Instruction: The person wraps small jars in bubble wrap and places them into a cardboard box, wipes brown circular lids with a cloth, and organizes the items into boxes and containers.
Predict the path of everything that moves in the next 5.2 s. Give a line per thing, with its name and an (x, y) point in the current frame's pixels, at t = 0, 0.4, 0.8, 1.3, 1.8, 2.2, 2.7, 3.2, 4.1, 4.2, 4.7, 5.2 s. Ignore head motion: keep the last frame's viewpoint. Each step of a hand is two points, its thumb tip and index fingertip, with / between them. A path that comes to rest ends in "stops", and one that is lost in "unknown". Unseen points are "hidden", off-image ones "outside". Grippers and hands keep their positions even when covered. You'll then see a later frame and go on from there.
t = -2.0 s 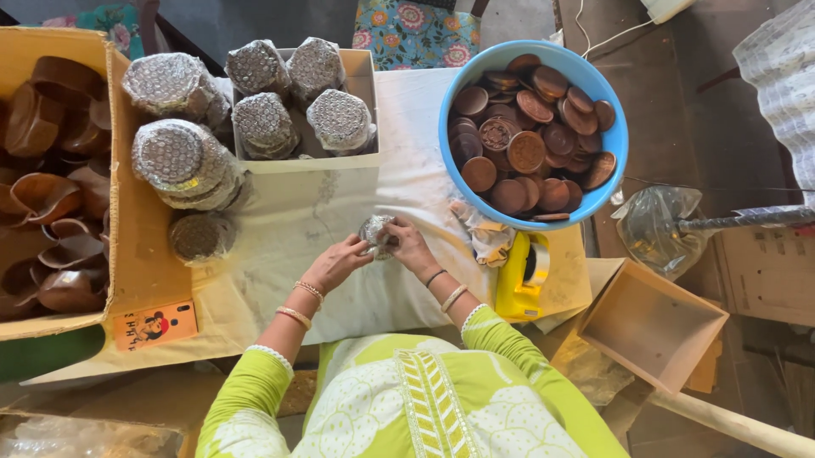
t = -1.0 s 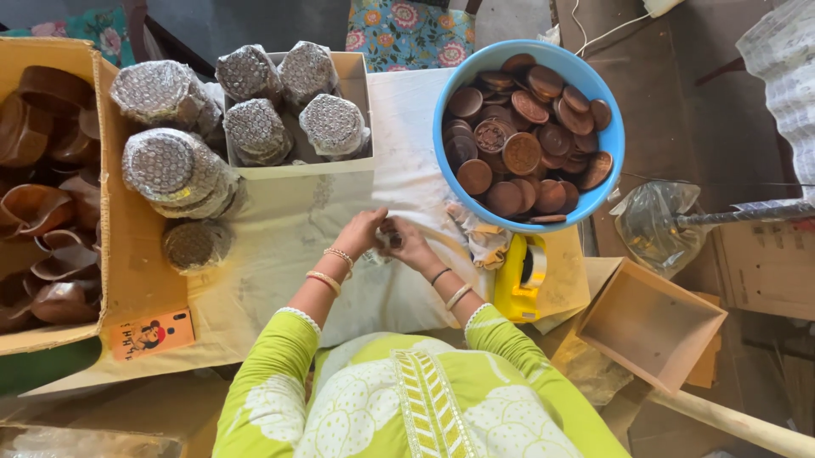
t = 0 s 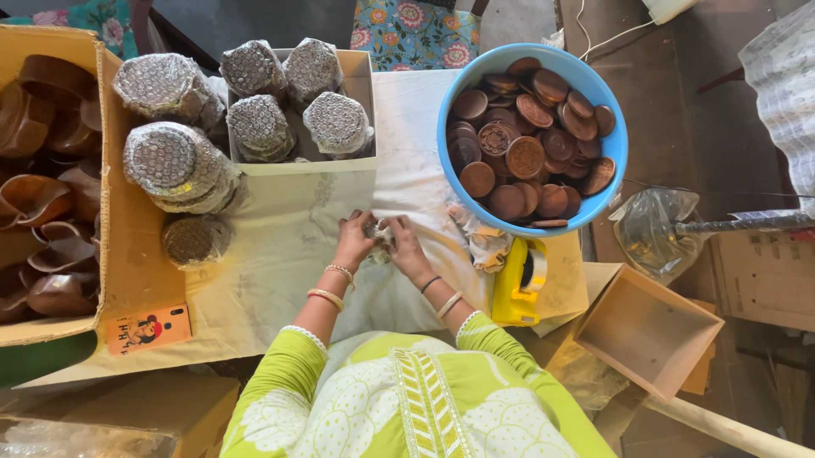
small round bubble-wrapped wooden piece: (379, 242) (385, 242) (386, 241) (386, 236) (383, 217) (381, 217) (383, 223) (383, 213) stops
left hand: (377, 238)/(375, 221) (382, 242)/(373, 223) (385, 243)/(374, 223) (387, 236)/(371, 219) (380, 214)/(365, 204) (379, 211)/(367, 204) (381, 216)/(368, 207) (378, 227)/(382, 209) stops
right hand: (384, 244)/(382, 225) (386, 247)/(395, 224) (388, 247)/(393, 225) (392, 236)/(393, 218) (388, 214)/(385, 198) (386, 214)/(386, 201) (388, 219)/(387, 206) (391, 213)/(389, 200) (389, 212)/(383, 193) (389, 212)/(383, 193) (386, 221)/(381, 192) (388, 231)/(378, 191)

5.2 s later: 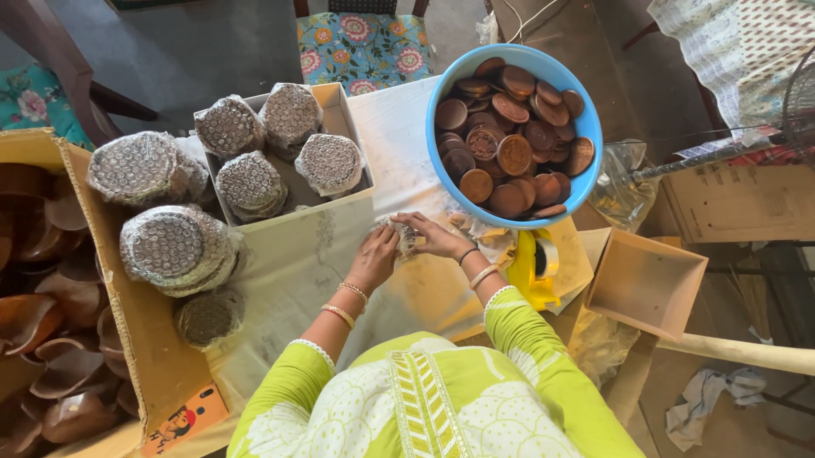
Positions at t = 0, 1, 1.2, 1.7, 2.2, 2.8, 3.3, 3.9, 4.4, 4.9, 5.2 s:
left hand: (397, 253)/(398, 236) (399, 255)/(402, 237) (399, 256)/(401, 233) (403, 251)/(404, 232) (408, 254)/(409, 234) (410, 257)/(414, 231) (404, 259)/(410, 234) (412, 269)/(410, 231) (414, 268)/(409, 232) (413, 267)/(407, 232) (412, 258)/(406, 222)
right hand: (408, 256)/(390, 218) (406, 247)/(393, 217) (406, 243)/(396, 215) (403, 226)/(402, 209) (404, 224)/(404, 214) (411, 221)/(406, 211) (529, 271)/(530, 265) (557, 291)/(550, 289) (559, 295)/(555, 299) (552, 310)/(551, 307) (543, 308)/(544, 306)

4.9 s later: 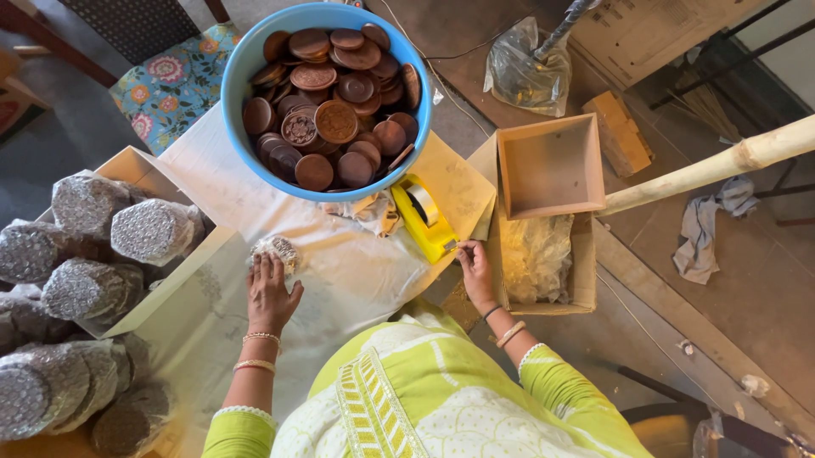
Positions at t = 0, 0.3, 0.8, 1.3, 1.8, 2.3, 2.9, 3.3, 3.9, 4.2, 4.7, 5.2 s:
small round bubble-wrapped wooden piece: (274, 256) (273, 246) (271, 248) (270, 251) (274, 254) (272, 255) (266, 256) (272, 252) (280, 253) (265, 262) (270, 281) (266, 291)
left hand: (299, 281)/(274, 253) (295, 273)/(269, 244) (291, 268)/(272, 246) (282, 259)/(275, 255) (276, 261)/(273, 251) (278, 265)/(273, 259) (279, 265)/(261, 248) (277, 270)/(270, 260) (272, 274)/(263, 256) (252, 271)/(240, 257) (241, 272)/(248, 262) (238, 284)/(238, 272)
right hand: (459, 250)/(459, 246) (455, 250)/(457, 247) (456, 247)/(462, 243) (456, 246)/(462, 243) (442, 242)/(446, 238) (323, 252)/(327, 248) (272, 253)/(279, 242) (280, 252)/(286, 235) (299, 241)/(300, 231) (297, 283)/(261, 262) (287, 276)/(272, 263) (283, 261)/(284, 291)

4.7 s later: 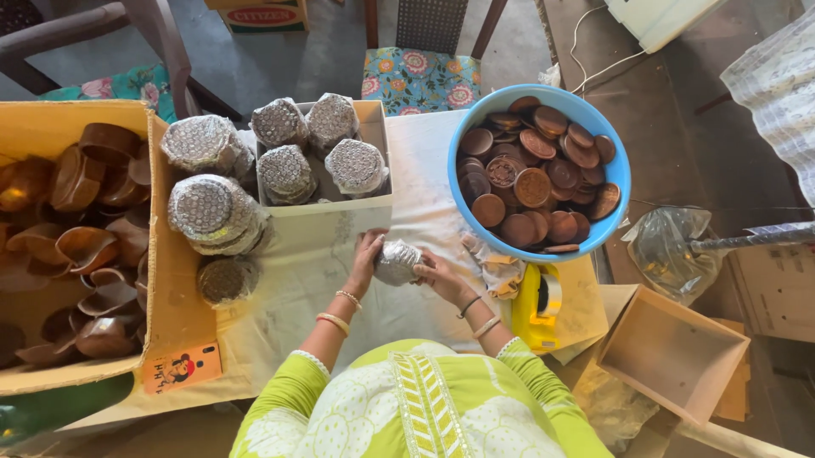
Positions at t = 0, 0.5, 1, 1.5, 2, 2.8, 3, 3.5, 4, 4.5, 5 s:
small round bubble-wrapped wooden piece: (397, 262) (384, 269) (377, 278) (369, 277) (363, 279) (396, 236) (406, 194) (417, 152) (411, 136) stops
left hand: (383, 240)/(388, 237) (376, 247)/(378, 239) (374, 255)/(366, 247) (369, 267)/(367, 261) (370, 267)/(363, 261) (347, 281)/(329, 258) stops
right hand: (416, 268)/(406, 251) (414, 255)/(392, 276) (395, 253)/(388, 260) (391, 252)/(385, 259) (390, 255)/(384, 260) (413, 233)/(407, 228) (427, 197)/(421, 189) (432, 155)/(441, 160) (421, 139)/(437, 151) (428, 161)/(444, 158) (417, 223)/(428, 203)

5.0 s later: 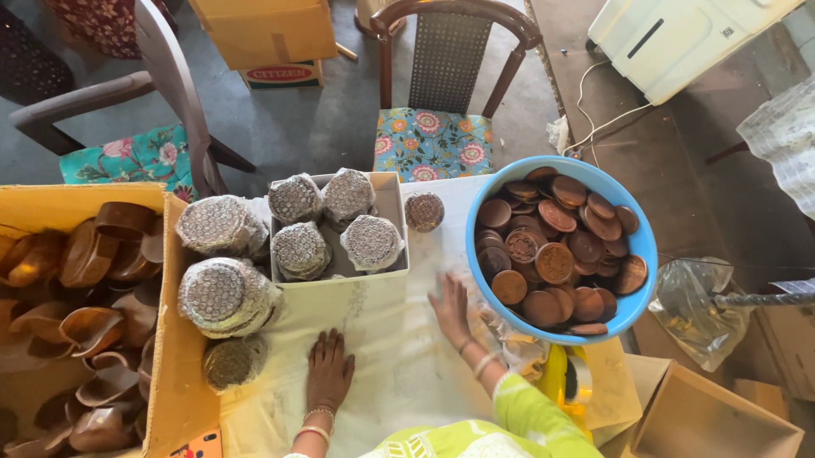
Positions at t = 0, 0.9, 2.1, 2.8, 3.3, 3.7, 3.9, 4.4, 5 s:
octagonal wooden bowl: hidden hidden (41, 287) (92, 253) (35, 255) (21, 275) (153, 342) (425, 374) (456, 354)
left hand: (352, 356)/(340, 335) (352, 357)/(338, 335) (88, 392)/(86, 391) (106, 270)/(83, 258) (53, 260)/(15, 276) (9, 300)/outside (163, 367)/(118, 351) (398, 420)/(410, 408) (440, 383)/(431, 356)
right hand: (429, 296)/(440, 275) (435, 337)/(439, 315) (446, 323)/(446, 306) (447, 329)/(447, 312) (449, 328)/(448, 310) (445, 329)/(445, 311) (446, 330)/(447, 314) (478, 353)/(458, 336) (499, 339)/(478, 327)

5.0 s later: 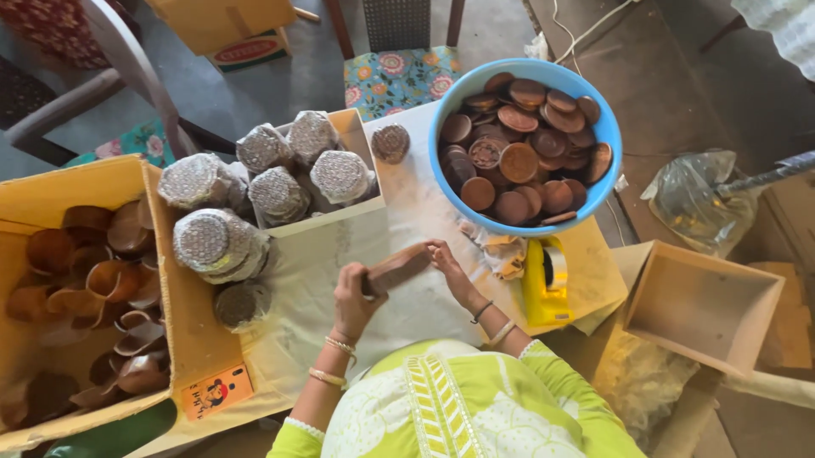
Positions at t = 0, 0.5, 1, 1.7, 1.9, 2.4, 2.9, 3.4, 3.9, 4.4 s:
octagonal wooden bowl: (399, 268) (373, 258) (387, 243) (390, 244) (390, 244) (390, 244) (390, 244) (384, 241) (383, 243) (364, 247)
stained white wiping cloth: (498, 251) (498, 251) (498, 251) (498, 251) (498, 251) (498, 251) (498, 251) (473, 237) (460, 237) (397, 229)
left hand: (387, 296)/(370, 271) (356, 268)/(348, 270) (378, 255)/(356, 244) (441, 286)/(442, 283) (426, 282)/(426, 278) (358, 276)/(360, 270) (365, 272)/(364, 259) (371, 265)/(369, 256) (371, 267)/(369, 257) (369, 270)/(367, 263)
right hand: (441, 249)/(424, 245) (466, 274)/(457, 260) (476, 257)/(476, 247) (451, 287)/(451, 283) (489, 276)/(491, 272) (651, 336)/(663, 330) (666, 321)/(678, 317) (473, 252)/(469, 234) (456, 251)/(448, 240) (372, 270)/(365, 249)

